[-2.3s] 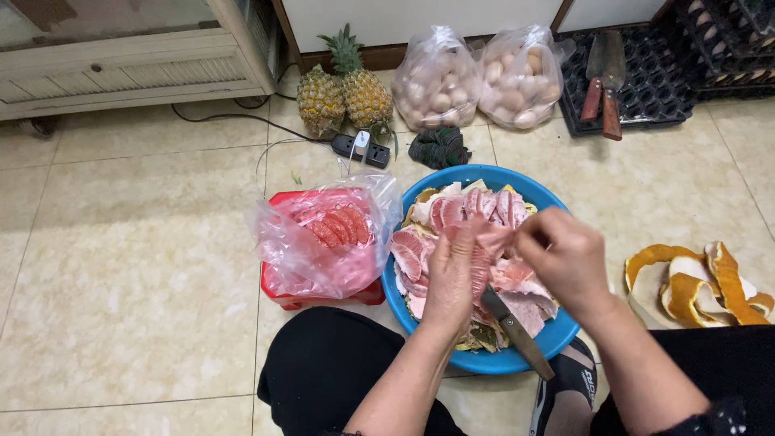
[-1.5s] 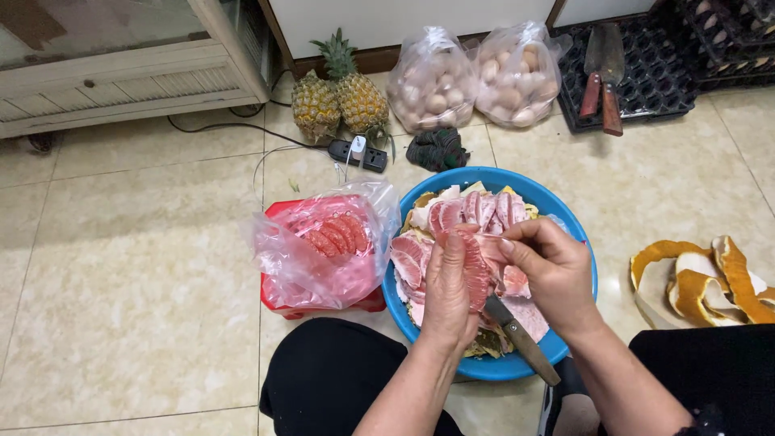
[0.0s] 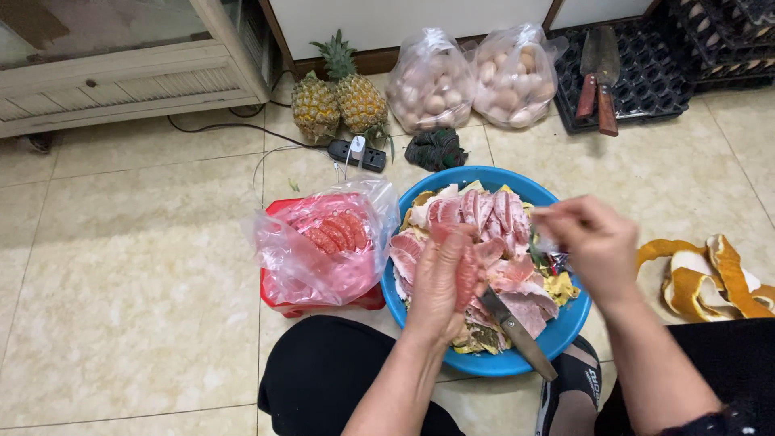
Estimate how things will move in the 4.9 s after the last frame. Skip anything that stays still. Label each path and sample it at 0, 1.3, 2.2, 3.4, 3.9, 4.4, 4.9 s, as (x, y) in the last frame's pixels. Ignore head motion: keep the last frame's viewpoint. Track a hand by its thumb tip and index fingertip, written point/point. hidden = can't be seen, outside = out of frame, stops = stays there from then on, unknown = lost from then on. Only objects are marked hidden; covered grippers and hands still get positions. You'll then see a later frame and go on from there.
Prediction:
peeled pink pomelo segment: (465, 269) (474, 261) (477, 263) stops
left hand: (455, 236)/(472, 228) (470, 238)/(461, 225) (464, 237)/(462, 228) (477, 240)/(472, 226) (470, 242)/(472, 228) (476, 238)/(467, 226) (472, 235)/(470, 220)
right hand: (547, 217)/(545, 214) (486, 251)/(487, 247) (499, 257)/(500, 250) (495, 259)/(493, 255) (499, 263)/(495, 255) stops

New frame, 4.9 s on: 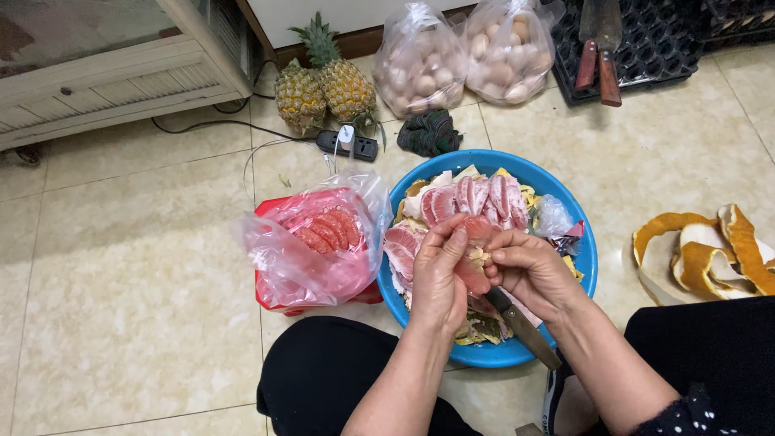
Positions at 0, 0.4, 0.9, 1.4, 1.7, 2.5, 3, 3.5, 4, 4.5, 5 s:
peeled pink pomelo segment: (475, 254) (476, 251) (476, 251) (478, 253) (481, 254) (474, 253) (477, 254) (478, 254) (455, 250) (443, 250) (454, 254)
knife with wooden handle: (519, 322) (519, 322) (519, 322) (519, 322) (519, 322) (519, 322) (519, 322) (519, 322) (519, 322) (501, 303) (509, 330)
left hand: (462, 230)/(459, 214) (472, 235)/(460, 219) (473, 233)/(461, 214) (469, 232)/(464, 215) (476, 234)/(468, 216) (459, 230)/(455, 215) (472, 232)/(464, 213) (466, 230)/(467, 210) (421, 221)/(443, 200) (392, 221)/(441, 198) (433, 232)/(446, 209)
right hand: (496, 253)/(493, 246) (476, 259)/(483, 248) (483, 261)/(482, 259) (495, 251)/(491, 248) (485, 261)/(490, 248) (497, 257)/(492, 258) (479, 271)/(477, 264) (490, 265)/(488, 268) (494, 270)/(503, 278) (506, 319)/(501, 274) (461, 238)/(462, 232)

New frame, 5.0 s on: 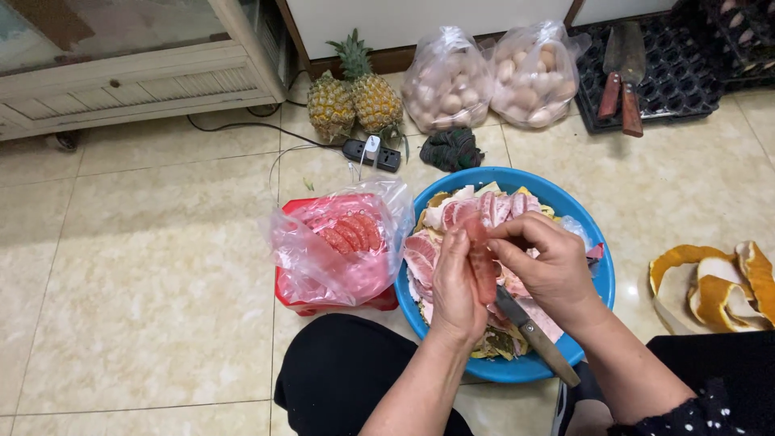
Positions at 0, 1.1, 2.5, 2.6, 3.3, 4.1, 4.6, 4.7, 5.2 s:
peeled pink pomelo segment: (481, 259) (480, 264) (465, 260) (472, 260) (462, 264) (456, 261) (479, 289) (481, 289) (494, 287)
knife with wooden handle: (533, 333) (533, 333) (545, 328) (548, 335) (525, 323) (516, 331) (517, 310) (522, 308) (563, 302)
left hand: (461, 237)/(474, 216) (458, 233)/(475, 220) (436, 222)/(462, 206) (444, 226)/(466, 203) (425, 228)/(456, 214) (415, 244)/(453, 228) (452, 250)/(474, 237) (451, 251)/(480, 238) (479, 251)/(503, 252)
right hand: (490, 243)/(491, 237) (524, 247)/(528, 238) (525, 338)/(522, 292) (538, 317)/(525, 287) (520, 348)/(524, 274) (506, 353)/(512, 282) (505, 333)/(495, 269) (521, 334)/(499, 276) (582, 310)/(537, 266)

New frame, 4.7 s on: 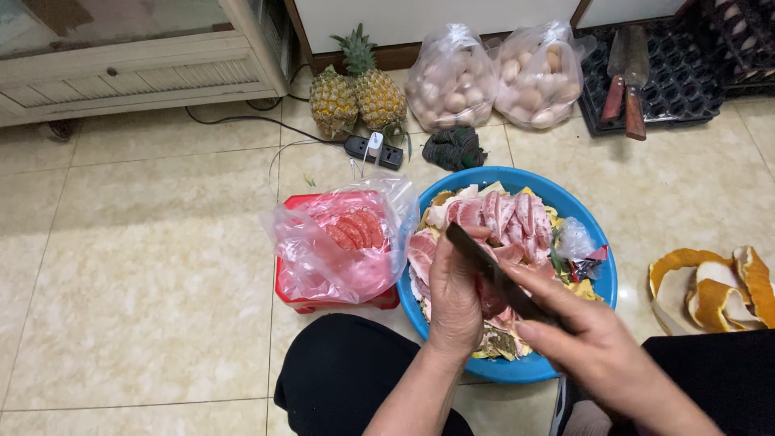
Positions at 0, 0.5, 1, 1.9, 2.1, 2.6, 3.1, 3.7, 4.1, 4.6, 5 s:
peeled pink pomelo segment: (488, 288) (504, 286) (497, 297) (473, 261) (475, 258) (474, 263) (454, 262) (350, 200) (331, 243) (310, 242) (325, 239)
knife with wooden handle: (528, 308) (574, 303) (543, 317) (506, 315) (501, 311) (507, 345) (507, 345) (507, 345) hidden hidden hidden
left hand: (458, 249)/(486, 236) (488, 249)/(510, 251) (486, 251)/(509, 249) (441, 231)/(453, 219) (439, 234)/(446, 221) (432, 242)/(435, 234) (402, 244)/(401, 230) (321, 282)/(307, 261) (304, 291)/(291, 282) (313, 289)/(300, 276) (320, 271)/(315, 264)
right hand: (526, 334)/(504, 275) (591, 311)/(544, 266) (535, 343)/(512, 276) (500, 326)/(501, 288) (500, 320)/(502, 290) (505, 266)/(506, 219) (453, 258)/(446, 233) (330, 193)/(335, 179) (306, 236)/(313, 226) (294, 259)/(300, 240) (339, 218)/(340, 191)

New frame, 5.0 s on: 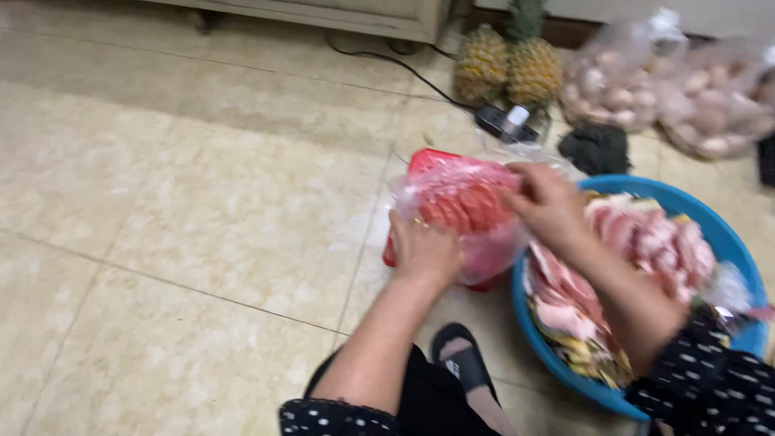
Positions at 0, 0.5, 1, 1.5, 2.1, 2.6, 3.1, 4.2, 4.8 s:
knife with wooden handle: hidden (656, 351) outside outside outside outside outside outside outside
pomelo segment with pale membrane: hidden (618, 284) (620, 279) (748, 304) (765, 328) (756, 327) (744, 303) (753, 319) (752, 323)
clear plastic bag of pomelo pieces: (466, 218) (482, 212) (500, 219) stops
left hand: (459, 242)/(447, 233) (543, 220)/(556, 198) (603, 287)/(601, 279) (701, 276)/(690, 285) (740, 286)/(732, 271) (723, 287)/(729, 280) (716, 262)/(715, 258) (733, 280)/(733, 280) (735, 286)/(734, 283)
right hand: (501, 196)/(510, 167) (635, 377)/(642, 327) (742, 402)/(753, 342) outside outside/(743, 345) outside/(771, 334) (750, 424)/(759, 358) (753, 408)/(770, 339) (768, 393)/(747, 339)

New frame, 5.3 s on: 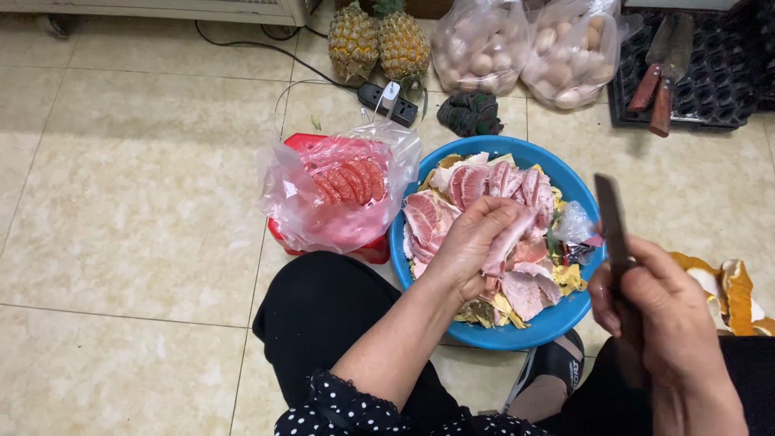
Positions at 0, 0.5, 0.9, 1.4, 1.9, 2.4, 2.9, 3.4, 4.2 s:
knife with wooden handle: (621, 272) (548, 320) (540, 306) (534, 274) (548, 305) (540, 283) (569, 282) (577, 265) (545, 274)
left hand: (510, 211)/(514, 207) (496, 198)/(499, 196) (498, 204)/(500, 198) (503, 206)/(508, 207) (503, 208)/(507, 205) (507, 213)/(510, 213) (515, 217)/(522, 206) (509, 214)/(518, 206) (508, 214)/(516, 207)
right hand: (627, 276)/(605, 240) (533, 337)/(540, 269) (519, 324)/(528, 259) (537, 304)/(524, 252) (530, 325)/(542, 254) (517, 300)/(526, 243) (573, 275)/(545, 242) (569, 282)/(567, 226) (525, 293)/(528, 235)

